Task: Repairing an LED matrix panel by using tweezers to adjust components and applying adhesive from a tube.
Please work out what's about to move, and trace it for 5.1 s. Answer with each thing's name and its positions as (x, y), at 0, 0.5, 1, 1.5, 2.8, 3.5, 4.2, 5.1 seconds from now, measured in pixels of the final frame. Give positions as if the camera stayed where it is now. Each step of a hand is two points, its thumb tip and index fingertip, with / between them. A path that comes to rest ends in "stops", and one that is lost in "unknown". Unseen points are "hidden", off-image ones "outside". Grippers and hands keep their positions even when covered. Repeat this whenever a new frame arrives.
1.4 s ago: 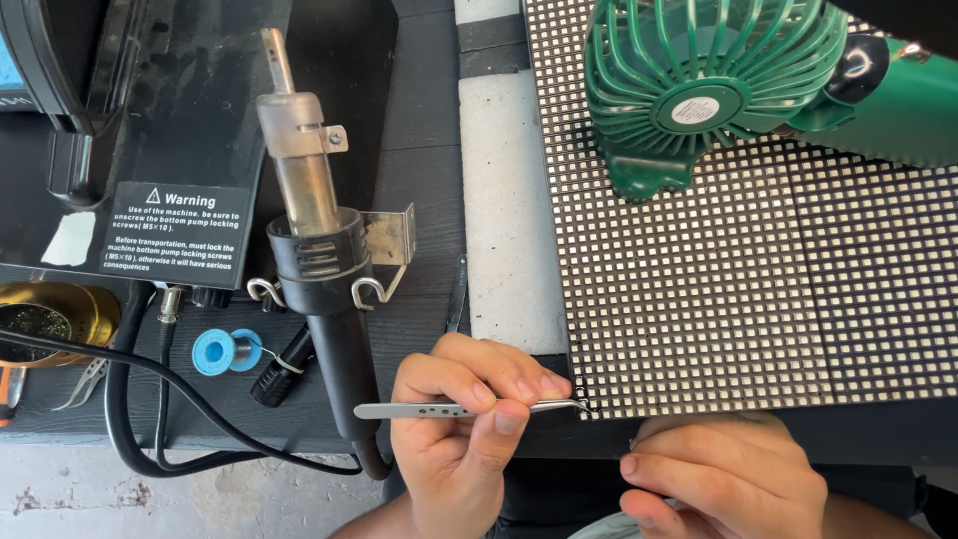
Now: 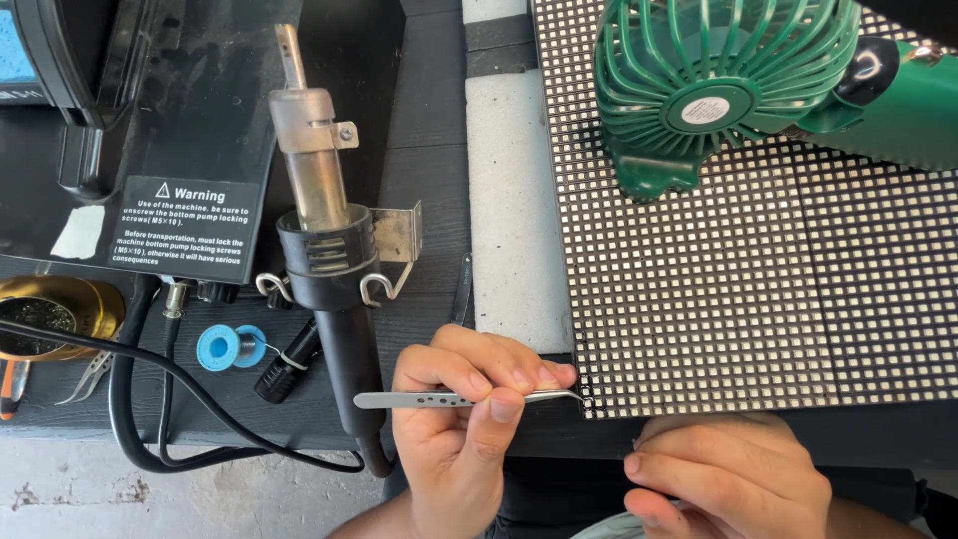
silver curved-tip tweezers: (465, 398) (465, 399) (451, 462) (595, 522) (482, 428) stops
left hand: (503, 391)/(480, 394) (503, 390)/(480, 395) (499, 454)/(475, 454) outside/(565, 531) (538, 419)/(507, 420) (544, 418)/(514, 425) (534, 418)/(505, 423) (537, 414)/(507, 420)
right hand: (630, 496)/(630, 473) (630, 493)/(629, 471) (632, 505)/(633, 465) (651, 495)/(643, 473) (616, 485)/(624, 458) (620, 491)/(619, 460) stops

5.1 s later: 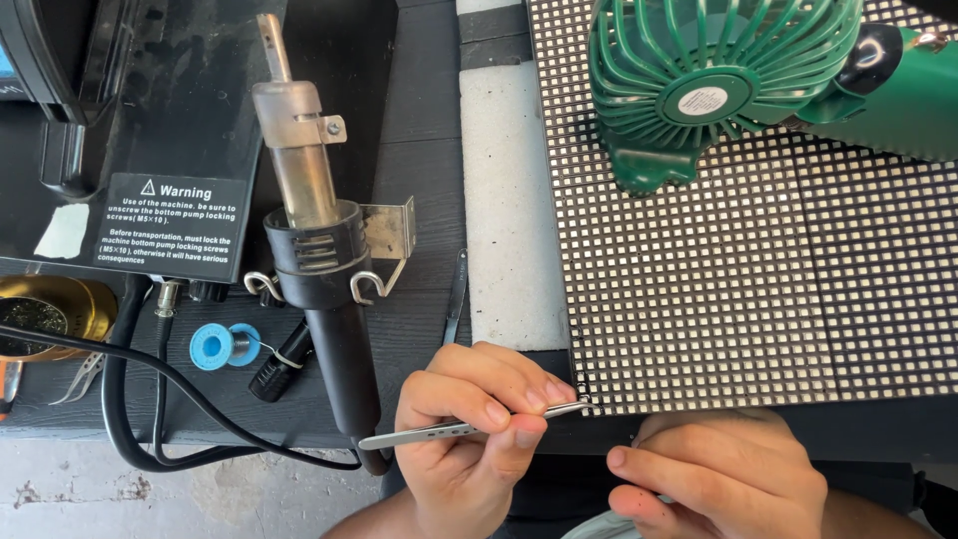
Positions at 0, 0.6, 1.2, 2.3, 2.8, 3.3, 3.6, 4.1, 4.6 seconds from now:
silver curved-tip tweezers: (469, 428) (467, 428) (457, 434) hidden outside (442, 514) (456, 457) (477, 439) (484, 439)
left hand: (529, 416)/(499, 423) (523, 417)/(493, 422) (504, 426)/(474, 429) unknown
right hand: (616, 499)/(614, 464) (617, 501)/(614, 463) (623, 495)/(620, 456) (500, 524)/(496, 496) unknown

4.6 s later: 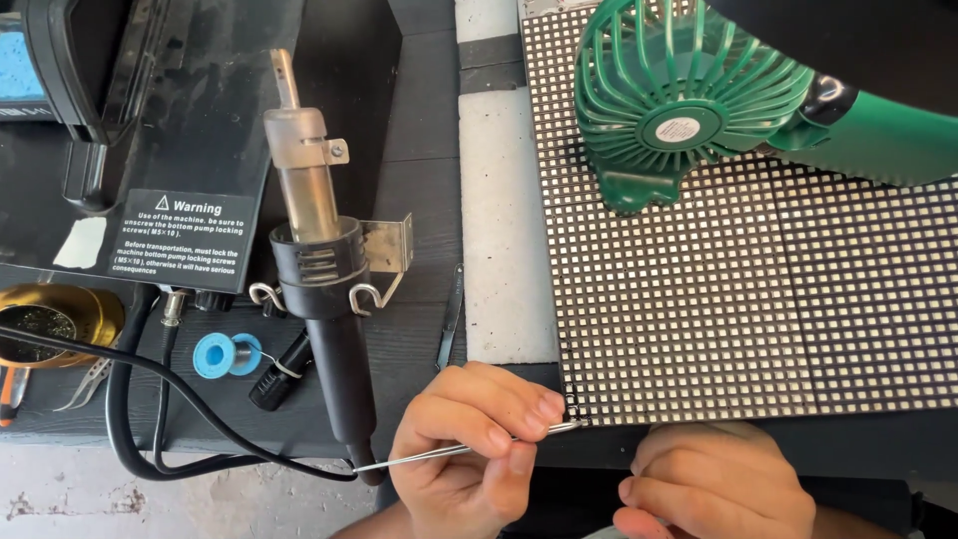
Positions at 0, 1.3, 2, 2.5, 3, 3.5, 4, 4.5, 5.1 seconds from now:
silver curved-tip tweezers: (464, 448) (462, 445) (456, 441) (455, 441) (458, 442) (456, 443) (456, 444) (456, 448) (442, 456)
left hand: (525, 437)/(502, 446) (526, 435)/(501, 445) (518, 429)/(496, 444) (518, 427)/(496, 443) (521, 434)/(498, 442) (519, 433)/(496, 444) (521, 431)/(498, 447) (524, 432)/(496, 450) (491, 455)/(471, 459)

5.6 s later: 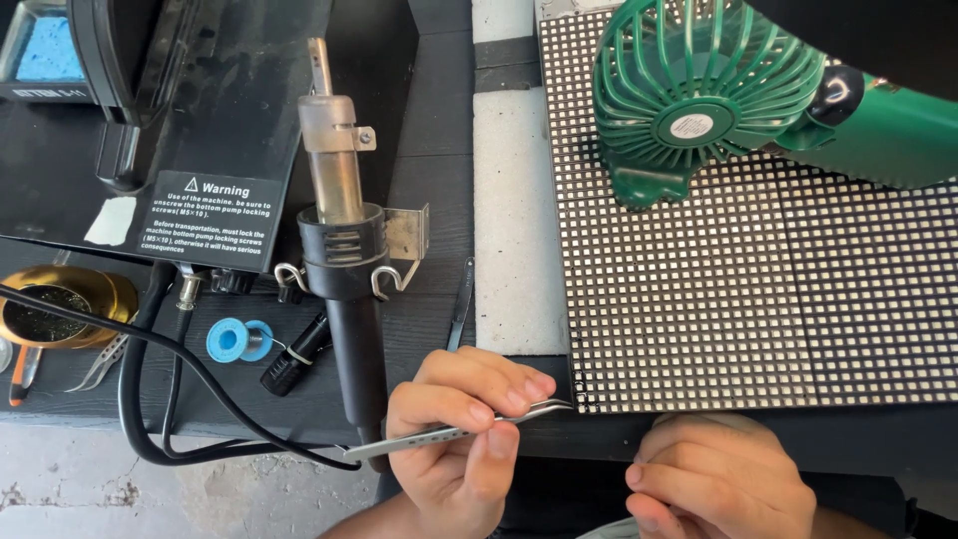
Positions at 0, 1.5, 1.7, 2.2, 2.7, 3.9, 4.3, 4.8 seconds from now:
silver curved-tip tweezers: (457, 431) (470, 411) (463, 420) (466, 478) (523, 466) (587, 484) (616, 485) (621, 480)
left hand: (504, 421)/(485, 422) (520, 409)/(516, 398) (509, 415)/(501, 406) (529, 454)/(516, 455) (522, 490)/(520, 485) (586, 500)/(590, 467) (605, 492)/(611, 465) (618, 490)/(613, 454)
right hand: (640, 495)/(636, 482) (635, 471)/(633, 465) (634, 472)/(632, 466) (635, 476)/(634, 465) (638, 482)/(637, 466) (649, 491)/(643, 470) stops

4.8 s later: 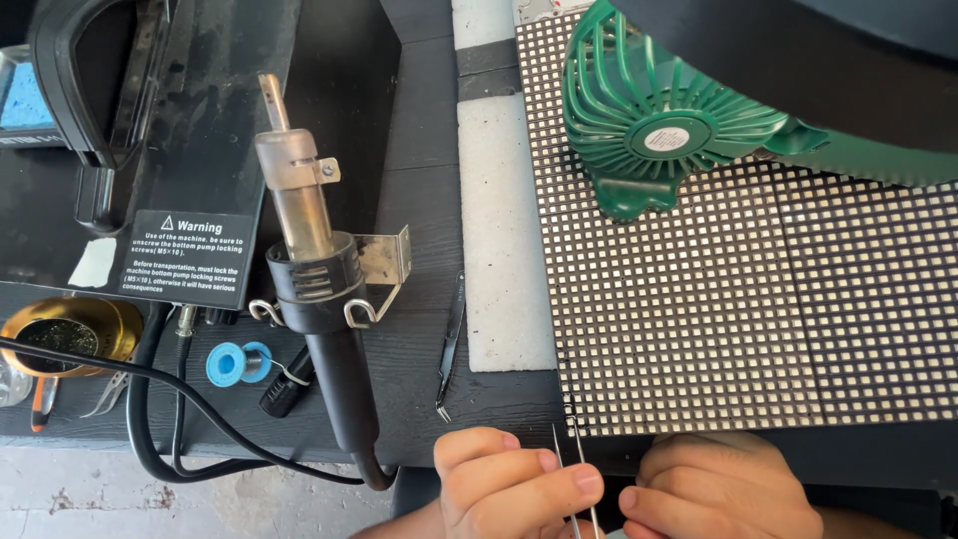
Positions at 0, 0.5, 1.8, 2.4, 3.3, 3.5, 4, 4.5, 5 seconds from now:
silver curved-tip tweezers: (584, 515) (585, 514) (580, 512) (572, 522) (429, 527) outside outside outside (440, 423)
left hand: (578, 528)/(579, 485) (580, 526)/(590, 502) (578, 529)/(577, 479) (551, 524)/(572, 501) (426, 453)/(420, 472) (417, 520)/outside outside outside (478, 523)/(481, 472)
right hand: (629, 516)/(631, 495) (627, 517)/(634, 495) (630, 519)/(631, 494) (625, 518)/(632, 496) outside outside (558, 531)/(549, 537) outside unknown

